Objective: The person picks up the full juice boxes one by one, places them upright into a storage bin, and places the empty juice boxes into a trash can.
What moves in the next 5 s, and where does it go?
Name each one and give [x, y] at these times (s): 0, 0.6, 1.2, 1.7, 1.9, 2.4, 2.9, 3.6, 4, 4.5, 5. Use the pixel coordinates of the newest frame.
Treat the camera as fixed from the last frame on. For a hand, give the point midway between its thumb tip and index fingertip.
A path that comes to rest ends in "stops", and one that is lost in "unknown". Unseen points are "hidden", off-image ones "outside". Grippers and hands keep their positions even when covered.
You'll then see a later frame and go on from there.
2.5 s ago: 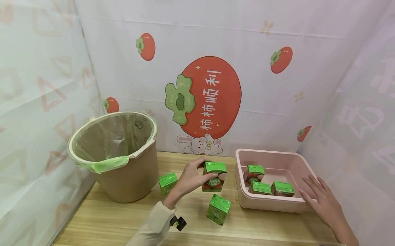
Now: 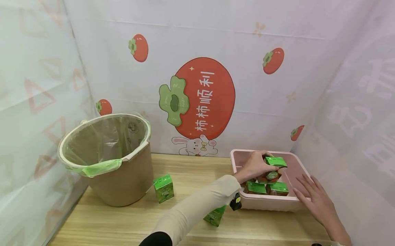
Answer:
green and red juice box: [273, 169] [277, 168] [277, 169] [275, 173] [276, 176] [274, 178] [273, 178] [272, 178] stops
left hand: [278, 164] [282, 163] [282, 164] [278, 171] [278, 175] [275, 177] [273, 177] [273, 178] [273, 178] [273, 173] [264, 163]

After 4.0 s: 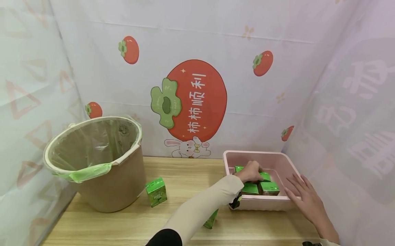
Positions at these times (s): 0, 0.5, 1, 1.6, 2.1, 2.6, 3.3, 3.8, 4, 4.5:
left hand: [265, 177] [265, 173] [256, 163] [235, 154] [199, 151] [147, 148] [80, 151] [74, 154] stops

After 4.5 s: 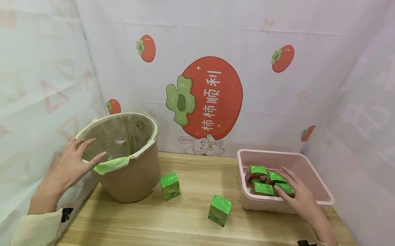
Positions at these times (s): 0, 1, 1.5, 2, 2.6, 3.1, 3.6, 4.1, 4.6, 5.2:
green juice box: [220, 210] [218, 211] [217, 211] [211, 201] [200, 180] [186, 161] [157, 136] [128, 122] hidden hidden
right hand: [276, 180] [216, 203] [215, 206] [209, 195] [198, 176] [183, 154] [154, 125] [123, 110] [121, 106] [146, 126]

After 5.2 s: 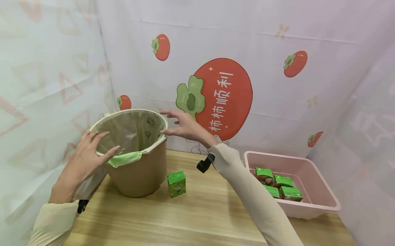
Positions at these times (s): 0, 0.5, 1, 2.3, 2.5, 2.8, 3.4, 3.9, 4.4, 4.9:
green juice box with straw: [177, 184] [177, 184] [177, 184] [177, 184] [177, 184] [177, 184] [179, 181] [180, 171] [181, 158] [179, 140]
right hand: [159, 122] [171, 138] [177, 158] [175, 181] [175, 180] [175, 180] [177, 175] [179, 165] [180, 151] [179, 132]

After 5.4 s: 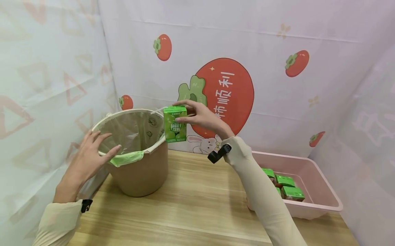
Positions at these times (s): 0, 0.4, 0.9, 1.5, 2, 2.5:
green juice box with straw: [175, 124] [159, 118] [135, 140] hidden hidden hidden
right hand: [174, 113] [158, 107] [149, 104] [155, 113] [164, 122] [174, 131]

